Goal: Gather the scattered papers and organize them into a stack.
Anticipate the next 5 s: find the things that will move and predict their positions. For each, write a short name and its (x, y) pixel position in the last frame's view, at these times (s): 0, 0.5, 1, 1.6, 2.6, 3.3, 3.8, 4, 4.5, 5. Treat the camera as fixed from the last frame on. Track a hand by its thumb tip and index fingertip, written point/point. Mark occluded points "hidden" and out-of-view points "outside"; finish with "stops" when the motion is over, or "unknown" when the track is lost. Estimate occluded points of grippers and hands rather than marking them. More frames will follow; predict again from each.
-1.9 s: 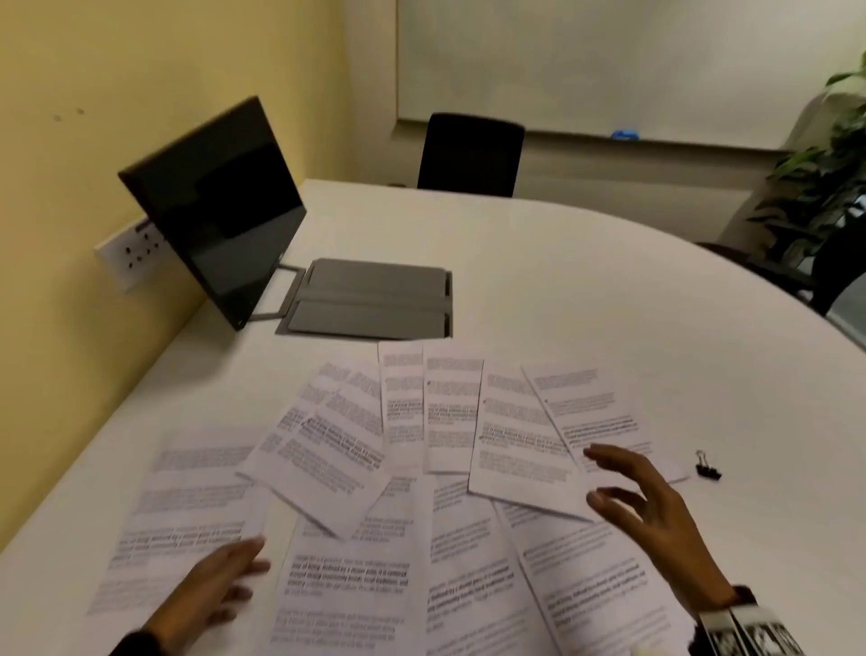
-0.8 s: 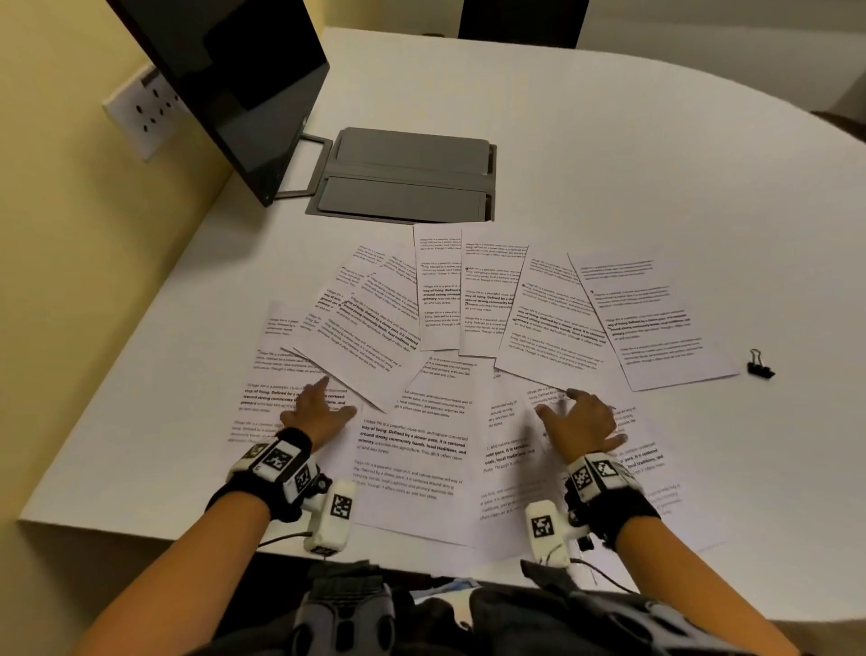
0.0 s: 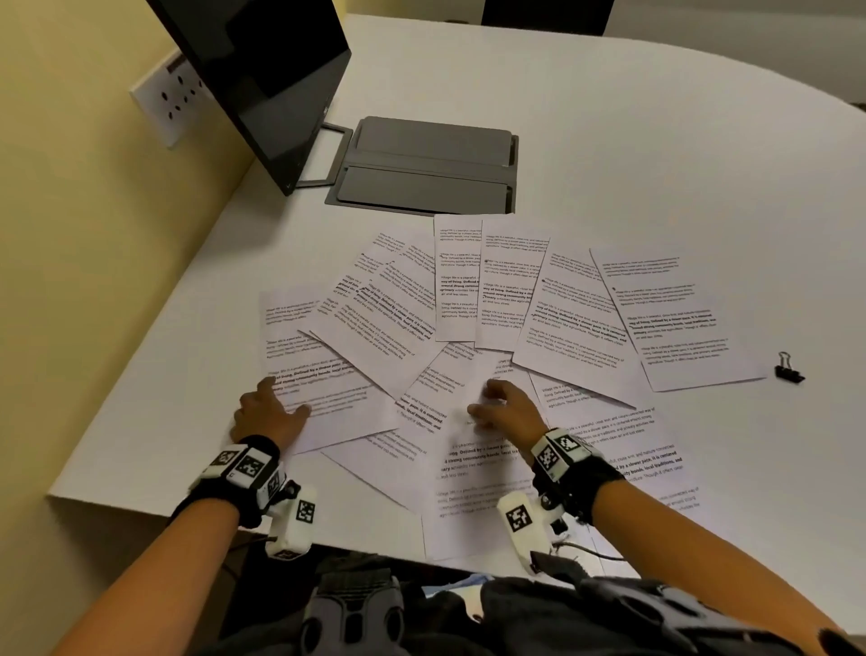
printed paper sheet: (322, 368) (335, 375) (390, 425) (393, 429) (269, 349) (414, 295) (405, 319) (406, 318) (384, 281) (417, 217)
printed paper sheet: (480, 460) (479, 455) (474, 446) (480, 448) (469, 444) stops
printed paper sheet: (352, 281) (352, 281) (352, 281) (352, 281) (352, 281) (366, 258) (373, 248) (374, 244) hidden hidden
printed paper sheet: (576, 322) (576, 322) (576, 322) (576, 322) (576, 322) (567, 308) (568, 301) (565, 310) (572, 313) (564, 311)
left hand: (306, 406)/(269, 380) (328, 422)/(281, 386) (358, 458)/(344, 398) (375, 428)/(324, 394) (250, 327)/(235, 320) (365, 259)/(354, 262) (386, 297)/(361, 278) (379, 292)/(359, 282) (351, 262)/(338, 245) (383, 183)/(378, 177)
right hand: (469, 410)/(483, 387) (452, 408)/(466, 384) (445, 412)/(454, 379) (455, 426)/(449, 391) (493, 384)/(488, 370) (556, 319)/(557, 306) (509, 350)/(537, 307) (559, 330)/(585, 311) (579, 338)/(646, 322) (571, 335)/(624, 313)

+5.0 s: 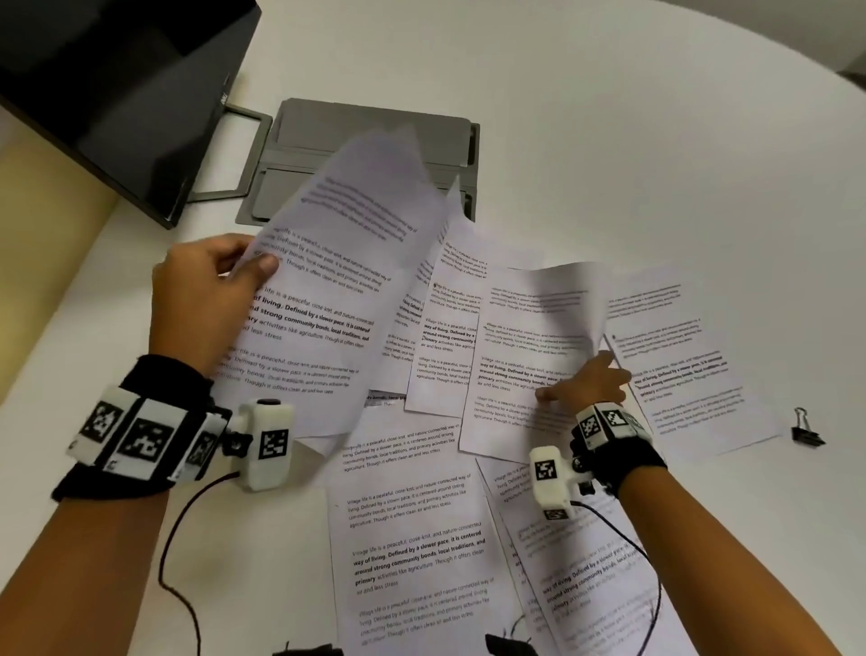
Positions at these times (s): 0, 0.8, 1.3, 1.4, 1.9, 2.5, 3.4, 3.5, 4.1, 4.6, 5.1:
printed paper sheet: (329, 291) (389, 237) (432, 305) (434, 306) (439, 339) (443, 307) (457, 365) (461, 360) (383, 435) (382, 528) (409, 547)
printed paper sheet: (582, 561) (582, 561) (582, 561) (582, 561) (582, 561) (582, 561) (582, 561) (582, 561) (582, 561) (567, 552) (562, 548)
printed paper sheet: (532, 363) (521, 346) (581, 280) (580, 278) (555, 284) (606, 242) hidden hidden hidden hidden hidden
left hand: (271, 252)/(268, 236) (321, 215)/(319, 203) (365, 293)/(375, 290) (365, 296)/(374, 290) (382, 321)/(385, 307) (397, 285)/(348, 239) (404, 333)/(359, 292) (405, 338)/(372, 304) (303, 397)/(304, 376) (315, 488)/(309, 478) (371, 540)/(315, 499)
right hand: (539, 396)/(602, 366) (539, 333)/(541, 341) (531, 342)/(541, 348) (547, 325)/(547, 347) (509, 334)/(530, 311) (524, 310)/(586, 254) (538, 368)/(557, 329) (535, 370)/(549, 333) (586, 454)/(615, 434) (586, 529)/(664, 514) (602, 527)/(640, 513)

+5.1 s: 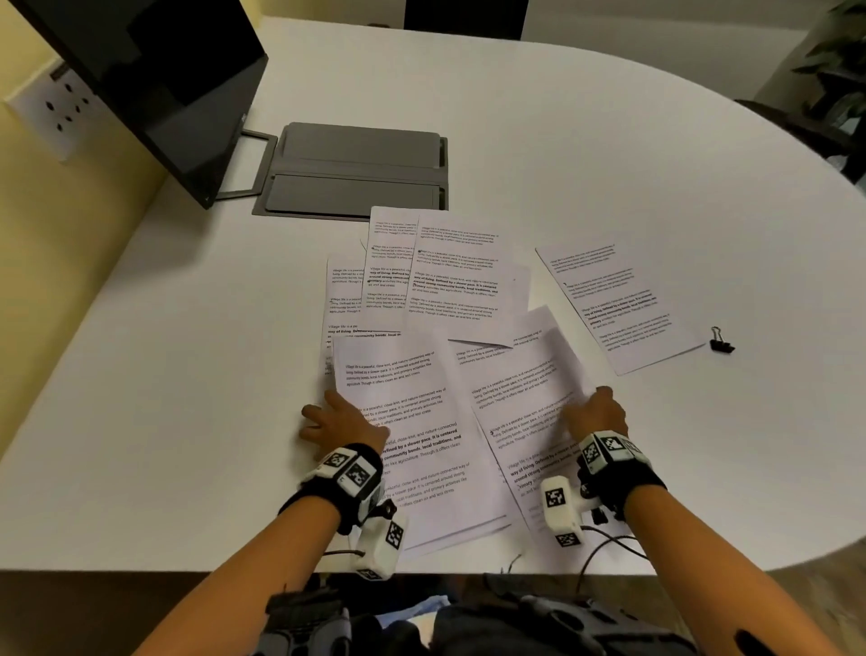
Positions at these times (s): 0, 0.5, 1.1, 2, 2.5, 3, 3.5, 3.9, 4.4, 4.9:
printed paper sheet: (413, 440) (408, 436) (353, 437) hidden hidden hidden hidden hidden hidden hidden
printed paper sheet: (534, 426) (573, 345) (443, 406) (438, 294) (442, 288) (439, 278) (379, 310) (387, 320) (385, 326) (398, 322)
printed paper sheet: (616, 302) (616, 302) (616, 302) (616, 302) (616, 302) (616, 302) (606, 292) (559, 302) (551, 316) (490, 316)
left hand: (382, 434)/(334, 406) (354, 424)/(333, 419) (324, 391)/(333, 414) (376, 304)/(373, 284) (394, 259)/(373, 243) (379, 288)/(378, 284) (334, 309)/(332, 308) (341, 317)/(341, 313) (338, 324)/(337, 321) (350, 317)/(349, 316)
right hand: (565, 411)/(594, 402) (601, 340)/(617, 332) (503, 395)/(494, 379) (497, 311)/(495, 297) (497, 279)/(507, 254) (485, 293)/(489, 276) (594, 305)/(608, 292) (538, 330)/(540, 324) (564, 336)/(607, 325) (506, 342)/(530, 306)

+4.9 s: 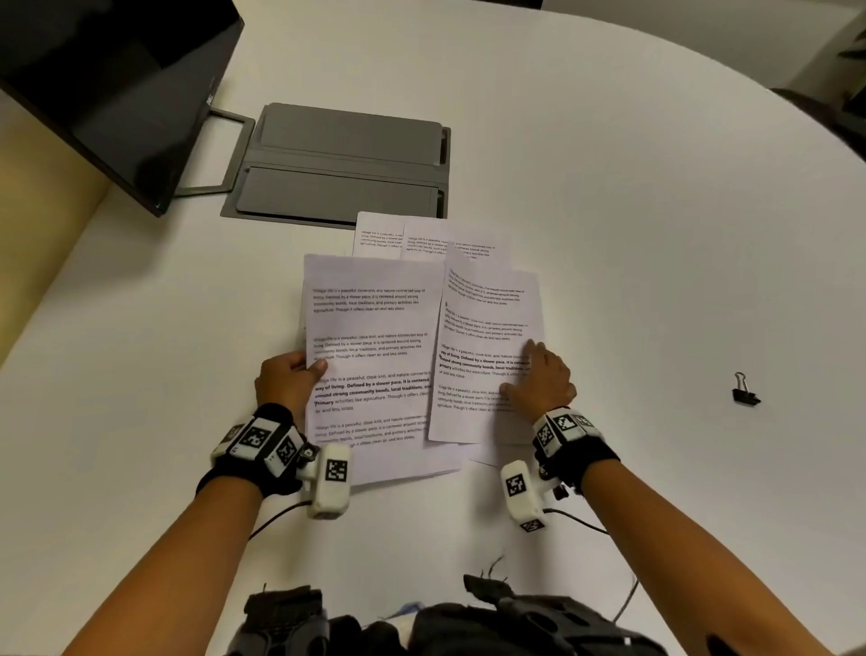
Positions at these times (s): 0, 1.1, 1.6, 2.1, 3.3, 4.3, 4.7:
printed paper sheet: (460, 246) (460, 246) (460, 246) (420, 308) (427, 295) (372, 351) (377, 333)
printed paper sheet: (487, 352) (395, 390) (341, 399) (342, 401) (340, 401) hidden hidden
left hand: (322, 360)/(322, 354) (332, 374)/(325, 370) (268, 386)/(271, 383) (290, 382)/(282, 377) (269, 352)/(278, 390) (332, 358)/(334, 346) (350, 290)/(315, 254)
right hand: (503, 385)/(534, 343) (471, 376)/(497, 340) (496, 386)/(497, 326) (440, 355)/(497, 329) (521, 334)/(529, 313) (472, 327)/(475, 318) (487, 286)/(512, 280)

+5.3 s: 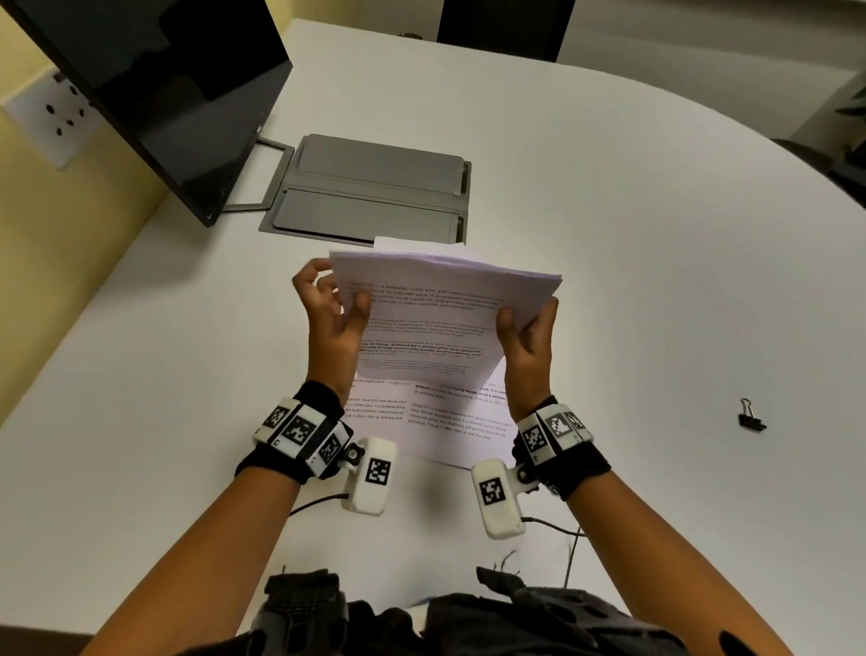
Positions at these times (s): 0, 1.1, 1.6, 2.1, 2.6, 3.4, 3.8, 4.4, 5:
printed paper sheet: (386, 271) (386, 271) (386, 271) (418, 251) (435, 244) (424, 283) (420, 277) (428, 301) hidden
printed paper sheet: (436, 322) (485, 366) (454, 361) (415, 342) (433, 342) (465, 379) (465, 378) (493, 365) (505, 345)
left hand: (370, 292)/(339, 267) (354, 364)/(354, 336) (382, 377)/(364, 343) (376, 349)/(369, 319) (378, 350)/(365, 322) (408, 408)/(404, 361) (403, 407)/(404, 360) (387, 403)/(390, 369) (415, 356)/(413, 357)
right hand: (503, 310)/(517, 295) (534, 379)/(529, 371) (505, 359)/(510, 353) (454, 330)/(468, 325) (470, 340)/(481, 325) (507, 386)/(533, 379) (503, 385)/(518, 373) (553, 349)/(552, 343) (592, 335)/(602, 327)

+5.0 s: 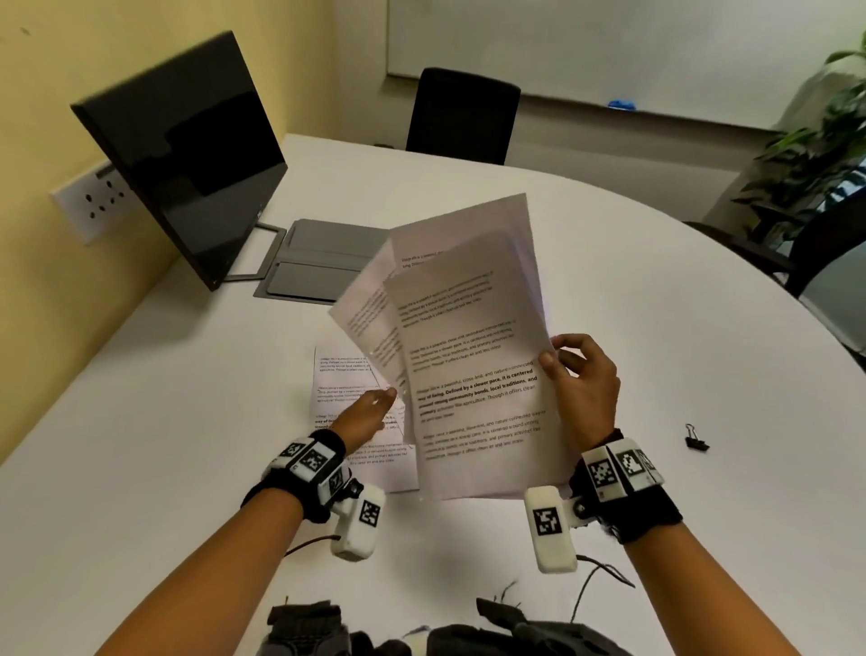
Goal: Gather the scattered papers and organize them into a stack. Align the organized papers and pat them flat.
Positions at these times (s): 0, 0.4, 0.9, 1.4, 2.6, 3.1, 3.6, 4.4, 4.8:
printed paper sheet: (474, 368) (467, 400) (463, 364) (465, 387) (461, 361) (435, 367) (419, 369) (392, 378) (372, 402)
left hand: (398, 386)/(396, 391) (386, 363)/(399, 369) (400, 332)/(408, 333) (411, 347)/(398, 320) (401, 322)/(409, 328) (396, 369)/(386, 351) (357, 363)/(364, 366) (332, 405)/(317, 395) (332, 400)/(317, 400)
right hand: (541, 353)/(547, 345) (534, 389)/(552, 372) (515, 379)/(530, 353) (501, 396)/(530, 363) (512, 365)/(509, 351) (471, 405)/(478, 379) (465, 372)/(469, 360) (426, 366)/(444, 350) (410, 399)/(425, 384)

